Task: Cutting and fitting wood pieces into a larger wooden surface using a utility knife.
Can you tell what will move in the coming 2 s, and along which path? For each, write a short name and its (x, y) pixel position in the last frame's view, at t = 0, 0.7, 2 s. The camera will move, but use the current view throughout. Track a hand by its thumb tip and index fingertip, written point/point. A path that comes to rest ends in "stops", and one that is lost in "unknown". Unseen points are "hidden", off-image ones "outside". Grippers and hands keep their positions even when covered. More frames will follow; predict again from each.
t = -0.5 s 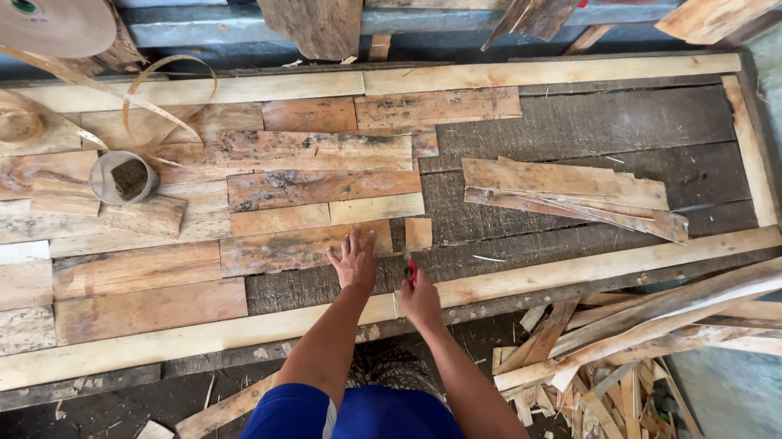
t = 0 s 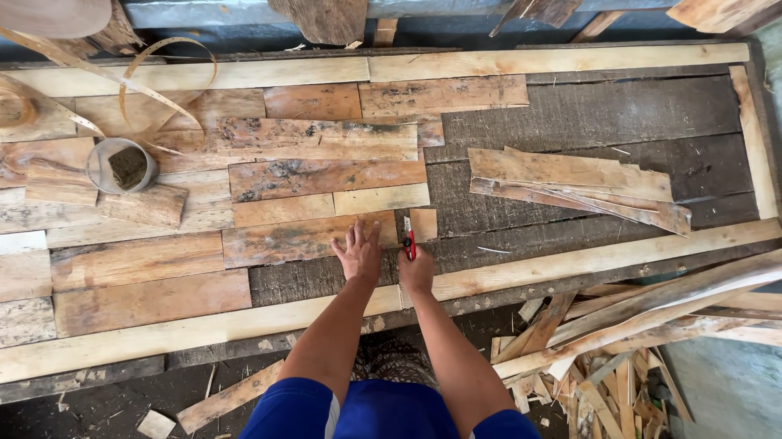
red utility knife: (409, 241) (420, 239) (441, 220)
right hand: (401, 250)/(404, 256) (401, 245)/(405, 246) (425, 228)/(431, 230)

